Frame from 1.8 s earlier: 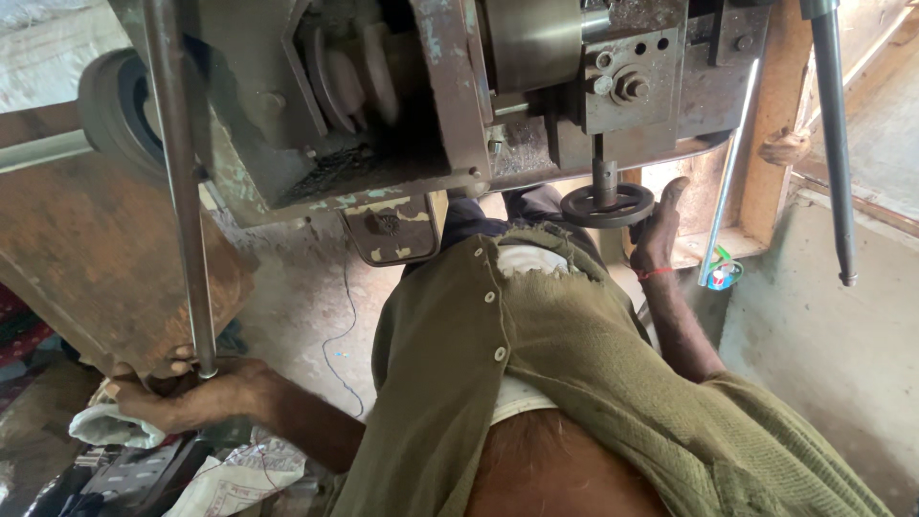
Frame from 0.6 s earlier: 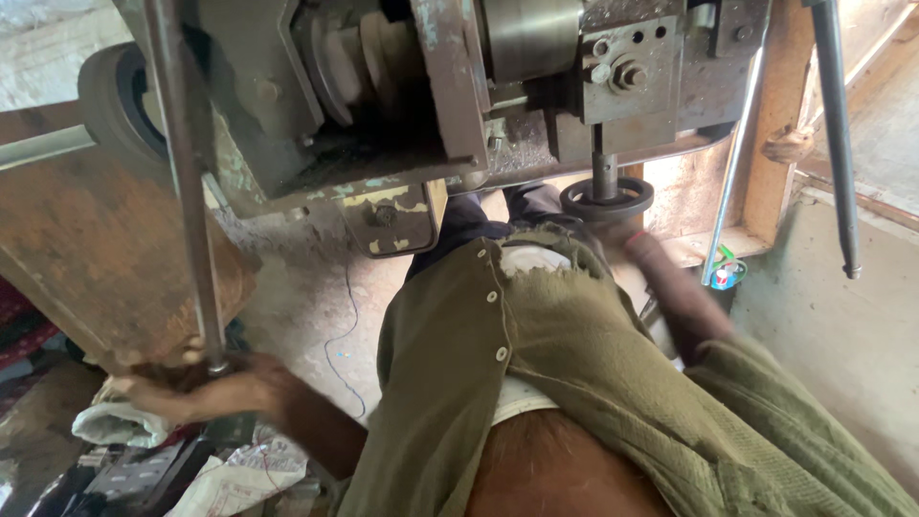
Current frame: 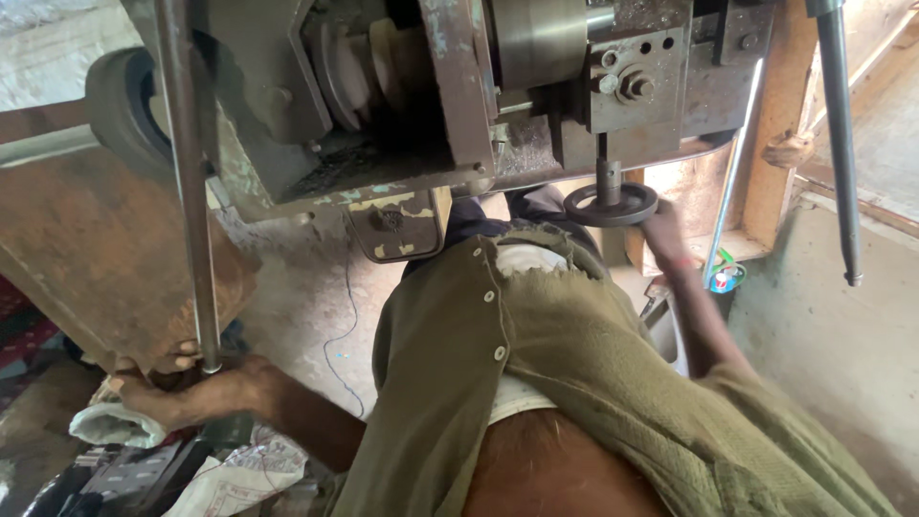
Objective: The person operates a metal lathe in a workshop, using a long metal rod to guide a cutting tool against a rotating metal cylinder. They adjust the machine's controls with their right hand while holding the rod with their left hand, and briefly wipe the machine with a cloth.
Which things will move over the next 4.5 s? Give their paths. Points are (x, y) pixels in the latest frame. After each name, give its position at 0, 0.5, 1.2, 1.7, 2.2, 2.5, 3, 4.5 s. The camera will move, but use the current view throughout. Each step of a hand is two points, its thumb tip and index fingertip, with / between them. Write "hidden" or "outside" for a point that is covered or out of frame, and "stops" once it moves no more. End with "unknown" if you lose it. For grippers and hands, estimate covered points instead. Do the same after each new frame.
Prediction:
left hand: (125, 390)/(132, 353) (123, 391)/(117, 349) (130, 389)/(132, 349) (130, 386)/(122, 348) (158, 396)/(132, 379) (121, 396)/(136, 362) (127, 398)/(131, 360) (165, 396)/(150, 369)
right hand: (617, 215)/(608, 202) (683, 184)/(626, 194) (647, 195)/(616, 198) (605, 245)/(587, 238) (580, 224)/(571, 211) (606, 211)/(600, 203) (682, 185)/(628, 203) (609, 216)/(599, 209)

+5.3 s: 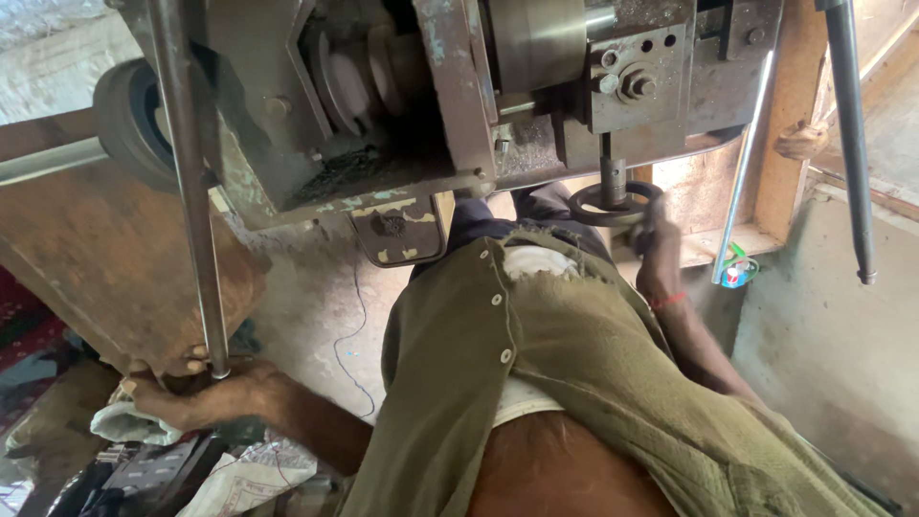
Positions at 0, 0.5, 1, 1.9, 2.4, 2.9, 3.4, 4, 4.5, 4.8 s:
long steel lever rod: (192, 190) (193, 191) (197, 193) (211, 197) (199, 195) (199, 196) (201, 197) (202, 194) (230, 202) (241, 201)
left hand: (140, 396)/(137, 353) (144, 395)/(138, 354) (147, 395)/(146, 357) (160, 397)/(153, 364) (144, 399)/(150, 357) (144, 396)/(139, 357) (147, 397)/(154, 358) (156, 398)/(156, 364) (237, 366)/(189, 390) (214, 390)/(217, 371)
right hand: (654, 203)/(622, 206) (703, 182)/(649, 208) (619, 213)/(605, 212) (595, 220)/(583, 211) (597, 215)/(595, 222) (695, 181)/(636, 193) (637, 206)/(616, 222) (591, 226)/(583, 215) (582, 217)/(579, 217) (585, 219)/(585, 215)

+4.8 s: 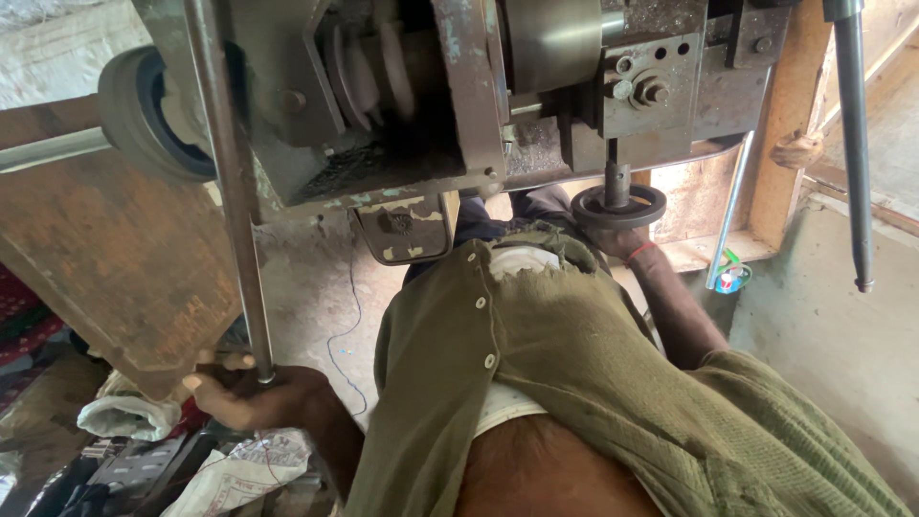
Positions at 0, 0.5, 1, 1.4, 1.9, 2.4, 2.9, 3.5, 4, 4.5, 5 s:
long steel lever rod: (234, 192) (216, 185) (196, 173) (183, 171) (180, 177) (184, 184) (180, 184) (227, 192) (235, 195) (203, 184) (193, 185)
left hand: (203, 383)/(206, 364) (233, 368)/(189, 386) (153, 390)/(154, 365) (119, 390)/(130, 360) (118, 390)/(118, 349) (128, 398)/(123, 355) (123, 392)/(133, 356) (208, 391)/(202, 374) (217, 385)/(207, 374) (138, 398)/(147, 373) (132, 406)/(132, 359)
right hand: (581, 219)/(581, 215) (578, 219)/(572, 209) (576, 219)/(575, 211) (638, 226)/(628, 218) (685, 185)/(630, 196) (691, 186)/(632, 203) (582, 218)/(573, 205) (621, 215)/(618, 198) (592, 211)/(590, 211) (571, 224)/(569, 218) (589, 220)/(584, 206)

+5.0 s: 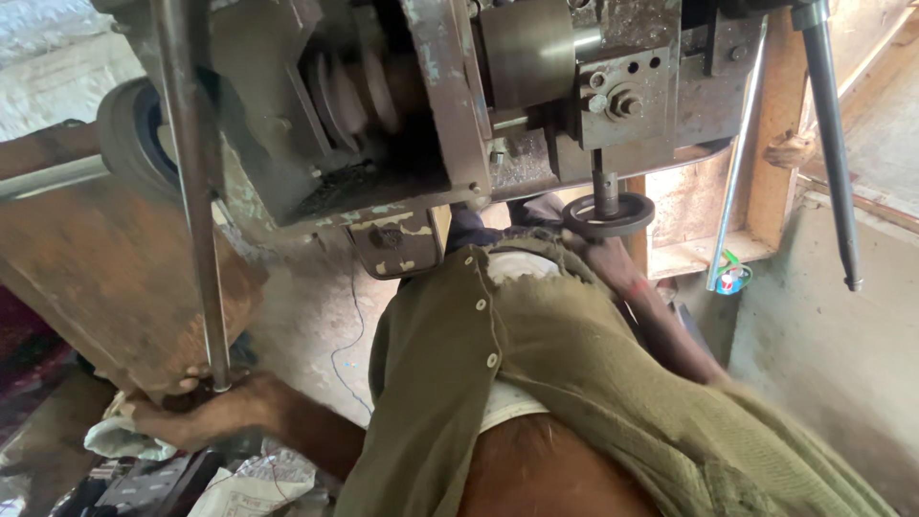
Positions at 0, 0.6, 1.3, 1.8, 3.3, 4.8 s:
long steel lever rod: (197, 201) (193, 200) (191, 203) (187, 203) (188, 196) (252, 209)
left hand: (139, 419)/(138, 373) (135, 412)/(131, 374) (135, 410)/(139, 369) (136, 407)/(136, 376) (130, 405)/(129, 368) (252, 378)/(282, 354)
right hand: (585, 226)/(580, 212) (681, 204)/(634, 231) (690, 198)/(654, 236) (692, 194)/(646, 226) (575, 227)/(567, 226) (568, 236)/(561, 219)

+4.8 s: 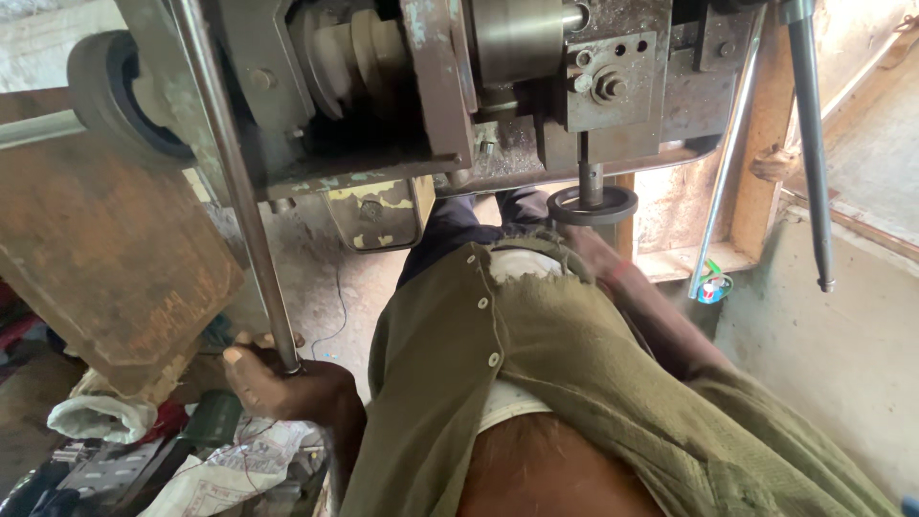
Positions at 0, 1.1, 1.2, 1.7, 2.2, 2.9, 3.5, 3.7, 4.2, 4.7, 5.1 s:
long steel lever rod: (238, 187) (218, 177) (219, 176) (231, 176) (240, 175) (242, 174) (237, 186) (232, 190) (276, 176) (245, 194) (252, 170)
gray lever handle with round hub: (813, 149) (813, 149) (813, 149) (813, 149) (813, 149) (813, 149) (813, 149) (846, 64) outside outside outside
left hand: (232, 360)/(264, 338) (168, 360)/(196, 324) (170, 360)/(200, 329) (214, 347)/(187, 340) (199, 347)/(225, 314) (203, 336)/(228, 304) (211, 351)/(213, 310) (208, 333)/(224, 311) (228, 277)/(241, 264) (267, 254)/(256, 245) (296, 216)/(265, 202)
right hand: (555, 234)/(548, 217) (567, 219)/(558, 206) (571, 221)/(560, 209) (724, 50)/(723, 30) outside outside outside (849, 20)/outside (859, 30)/(865, 53) outside outside

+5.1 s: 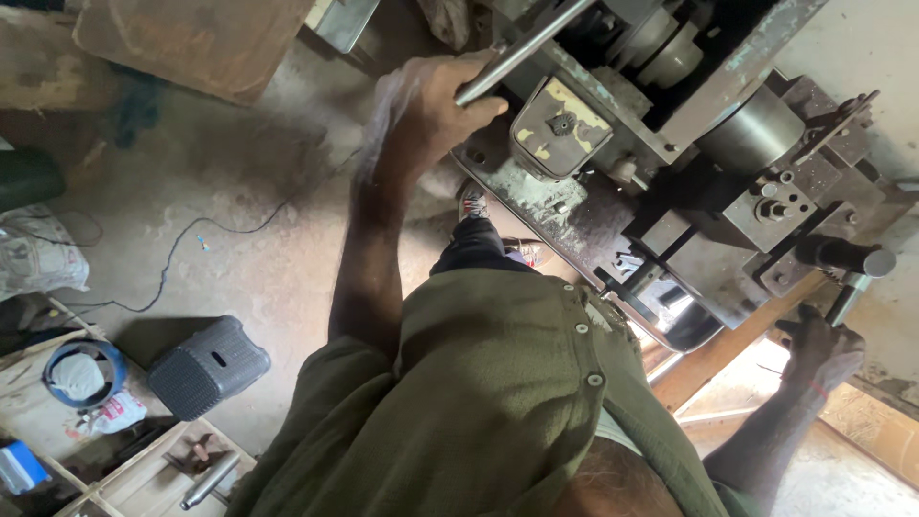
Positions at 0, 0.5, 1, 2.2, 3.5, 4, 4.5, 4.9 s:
long steel lever rod: (520, 49) (518, 49) (513, 52) (499, 66) (473, 28) (466, 32) (487, 27) (509, 21)
gray lever handle with round hub: (840, 306) (846, 302) (851, 302) (840, 304) hidden hidden hidden (802, 307)
left hand: (497, 106)/(485, 73) (491, 111)/(485, 60) (492, 113)/(481, 72) (492, 114)/(491, 72) (440, 102)/(427, 84) (454, 94)/(435, 87) (464, 89)/(438, 92) (478, 93)/(454, 89)
right hand: (808, 307)/(804, 318) (814, 301)/(812, 324) (812, 306)/(812, 319) (810, 308)/(806, 316) (785, 310)/(788, 330) unknown

